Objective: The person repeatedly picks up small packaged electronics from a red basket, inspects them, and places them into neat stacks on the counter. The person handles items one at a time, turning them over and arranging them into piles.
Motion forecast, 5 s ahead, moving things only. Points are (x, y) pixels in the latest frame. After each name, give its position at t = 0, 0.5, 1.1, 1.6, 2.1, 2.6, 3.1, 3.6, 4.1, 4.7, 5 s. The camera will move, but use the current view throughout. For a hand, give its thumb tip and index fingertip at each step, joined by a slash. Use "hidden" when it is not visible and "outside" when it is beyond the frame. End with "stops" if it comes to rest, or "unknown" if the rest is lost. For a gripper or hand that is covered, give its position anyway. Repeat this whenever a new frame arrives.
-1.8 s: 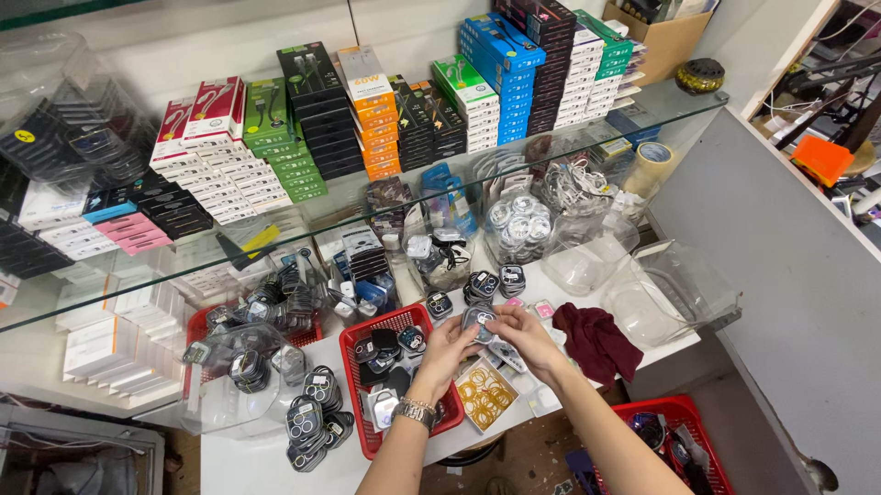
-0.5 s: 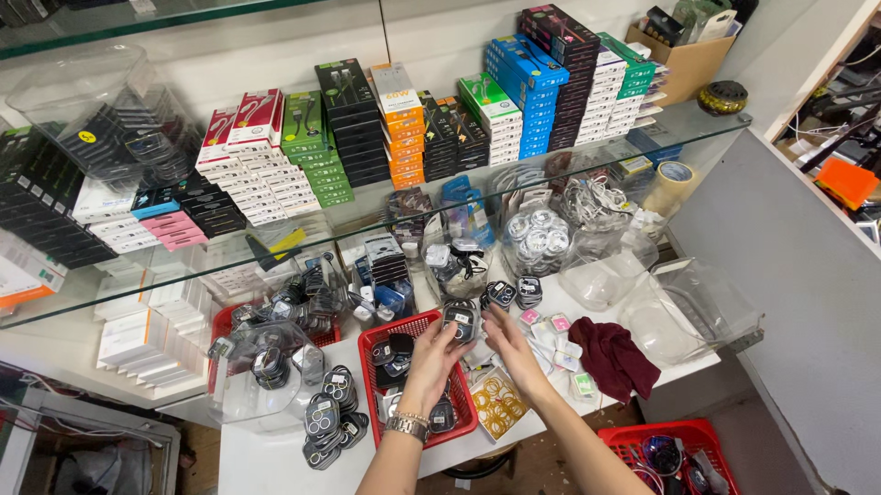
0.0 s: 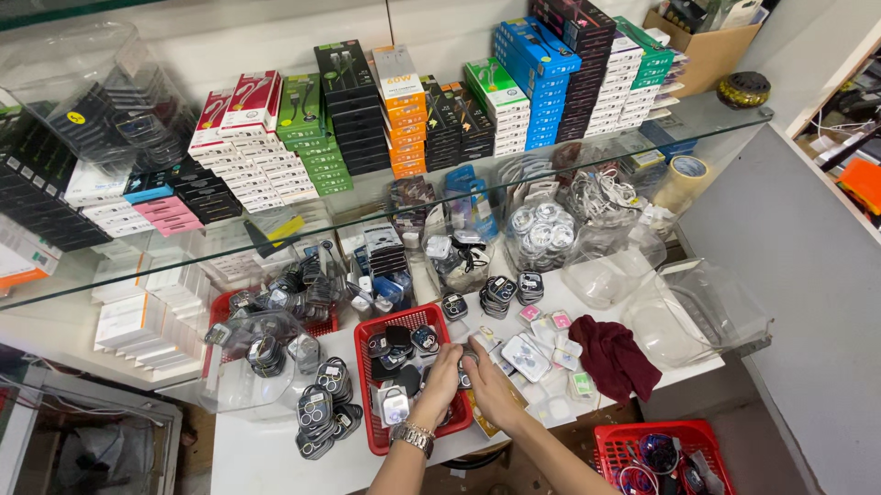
stack of lens protector cases: (467, 366) (461, 330) (453, 314) (446, 301) stops
stack of dark lens protector cases: hidden hidden hidden (383, 347) (361, 343) (346, 372) (370, 356) (376, 359) (342, 364) (346, 375) (361, 359)
left hand: (457, 349)/(460, 343) (435, 326)/(431, 322) (370, 349)/(368, 340) (361, 357)/(367, 346) (357, 339)/(358, 338) (331, 364)/(344, 347) (353, 342)/(380, 336) (353, 333)/(388, 335) (314, 343)/(353, 340) (324, 346)/(358, 353) (381, 347)/(379, 345)
right hand: (468, 360)/(473, 340) (466, 324)/(471, 314) (439, 302)/(439, 290) (415, 332)/(413, 327) (408, 323)/(408, 319) (389, 347)/(390, 333) (379, 337)/(368, 326) (377, 348)/(368, 338) (410, 343)/(410, 333) (392, 363)/(384, 329) (393, 356)/(382, 318)

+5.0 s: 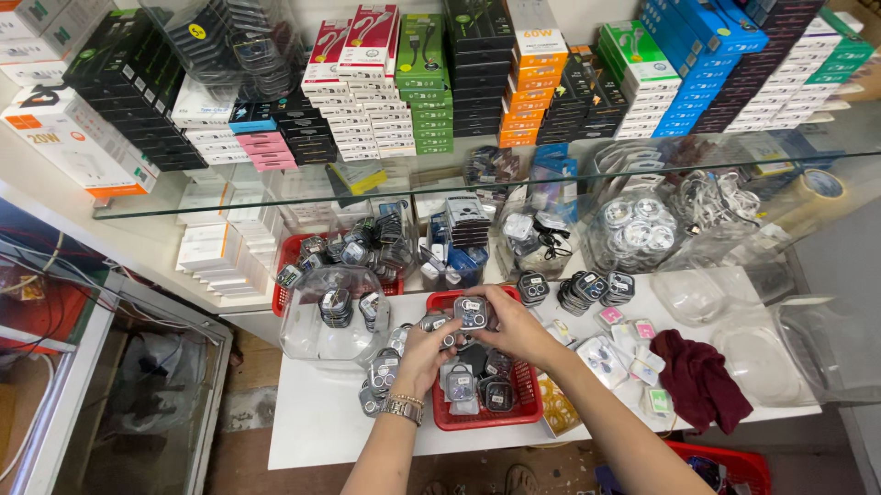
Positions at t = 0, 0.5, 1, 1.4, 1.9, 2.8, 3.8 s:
stack of dark lens protector cases: (438, 329) (466, 333) (461, 332) (457, 331) (444, 330) (443, 317) (467, 337)
left hand: (461, 320)/(456, 317) (485, 325)/(480, 321) (435, 295)/(478, 313) (429, 298)/(466, 308) (416, 293)/(462, 312) (459, 308)/(456, 302) (446, 311)/(470, 309)
right hand: (476, 335)/(470, 292) (512, 308)/(500, 290) (518, 296)/(507, 280) (470, 315)/(468, 308) (509, 335)/(504, 316) (484, 315)/(479, 291) (466, 320)/(452, 312)

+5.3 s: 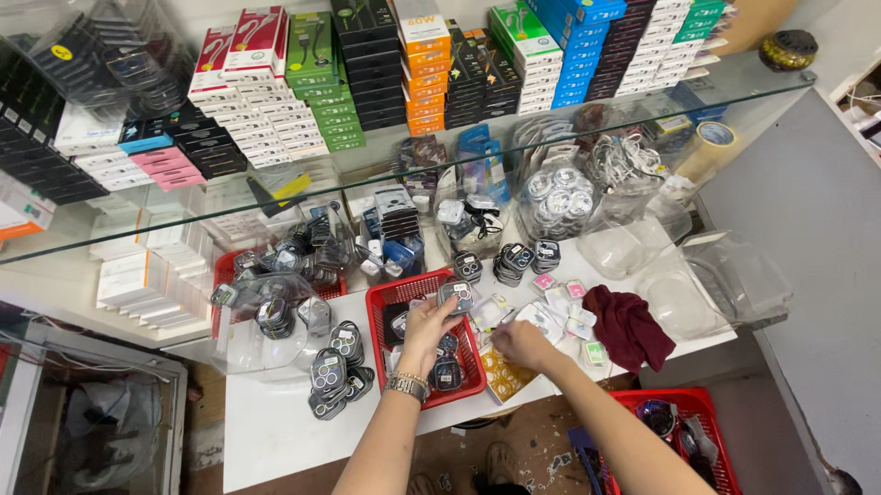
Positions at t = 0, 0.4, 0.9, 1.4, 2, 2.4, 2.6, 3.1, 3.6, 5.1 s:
stack of dark lens protector cases: (456, 297) (457, 300) (473, 326) (471, 313) (464, 308) (475, 305) (468, 292) (468, 259) stops
left hand: (454, 298)/(457, 297) (454, 302)/(461, 301) (466, 326)/(473, 327) (456, 314)/(473, 313) (465, 316)/(460, 297) (469, 306)/(468, 295) (463, 293)/(462, 295) (407, 287)/(407, 283) (398, 306)/(401, 299) (378, 301)/(383, 298)
right hand: (498, 343)/(496, 338) (499, 356)/(499, 351) (508, 342)/(512, 346) (502, 301)/(493, 307) (476, 319)/(467, 314) (494, 298)/(480, 295) (480, 298)/(479, 285) (472, 254)/(482, 244) (474, 252)/(483, 246) (421, 283)/(417, 284)

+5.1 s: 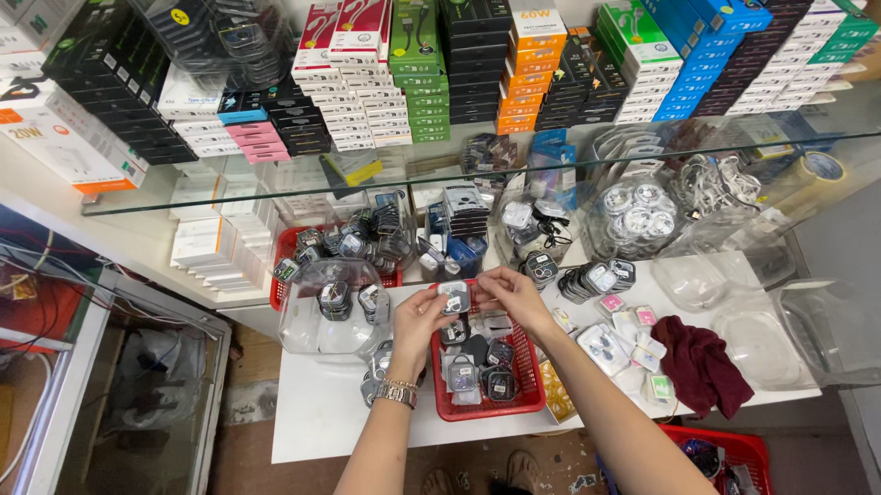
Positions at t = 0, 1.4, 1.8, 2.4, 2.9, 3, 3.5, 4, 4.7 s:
stack of clear lens protector cases: (453, 297) (467, 314) (457, 312) (410, 329) (414, 325) (411, 327) (411, 334) (434, 326) (578, 353)
flat blue and white package with black back: hidden hidden hidden (461, 322) (461, 322) (457, 320) (477, 301) (501, 287) (601, 345)
left hand: (445, 296)/(449, 293) (449, 315)/(456, 308) (453, 316)/(458, 304) (411, 330)/(408, 319) (414, 325)/(412, 318) (412, 328)/(409, 322) (410, 334)/(410, 328) (434, 321)/(436, 318) (580, 352)/(583, 352)
right hand: (488, 283)/(482, 283) (491, 308)/(481, 288) (470, 310)/(462, 288) (468, 371)/(476, 349) (491, 334)/(491, 318) (472, 336)/(480, 317) (487, 303)/(485, 304) (509, 298)/(508, 280) (614, 348)/(624, 333)

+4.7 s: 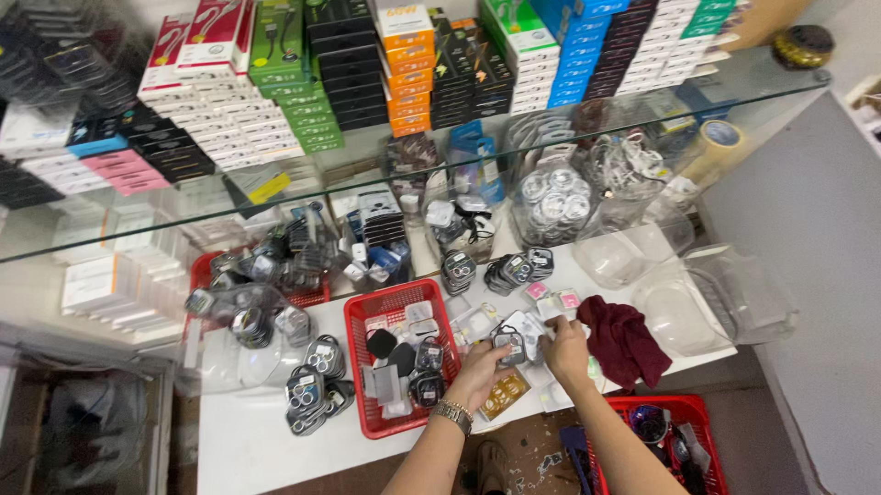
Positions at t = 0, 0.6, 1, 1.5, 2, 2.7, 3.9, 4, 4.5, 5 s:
stack of clear lens protector cases: (508, 346) (342, 351) (347, 347) (356, 349) (354, 337) (367, 338) (374, 348) (375, 348) (378, 342) (375, 333)
left hand: (508, 345)/(513, 345) (345, 350)/(344, 345) (347, 345)/(349, 339) (351, 348)/(364, 344) (343, 337)/(365, 321) (352, 344)/(364, 337) (365, 351)/(374, 349) (369, 351)/(378, 347) (372, 342)/(380, 334) (357, 336)/(370, 329)
right hand: (543, 335)/(550, 319) (385, 356)/(386, 336) (401, 338)/(399, 327) (404, 339)/(399, 328) (404, 331)/(395, 320) (430, 349)/(418, 338) (426, 357)/(419, 348) (427, 339)/(426, 331) (409, 318)/(406, 302) (395, 333)/(393, 319)

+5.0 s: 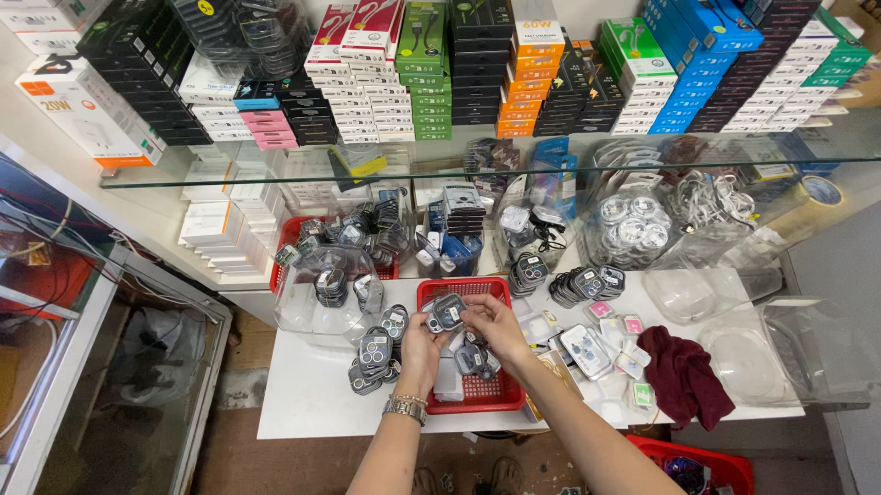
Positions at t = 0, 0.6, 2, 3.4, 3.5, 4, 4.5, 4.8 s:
stack of clear lens protector cases: (443, 312) (418, 320) (475, 308) (490, 331) (502, 340) (503, 328) (499, 322) (529, 330)
thin yellow rubber band: hidden hidden hidden hidden (526, 350) (546, 297) (534, 325) hidden
left hand: (425, 312)/(436, 309) (409, 315)/(420, 308) (472, 300)/(472, 298) (491, 327)/(495, 321) (502, 333)/(508, 328) (510, 325)/(513, 315) (503, 319)/(498, 304) (526, 323)/(525, 308)
right hand: (464, 315)/(462, 303) (472, 375)/(470, 344) (538, 334)/(542, 340) (546, 368)/(551, 369) (538, 348)/(534, 348) (559, 295)/(540, 293) (542, 314)/(528, 328) (545, 327)/(542, 315)

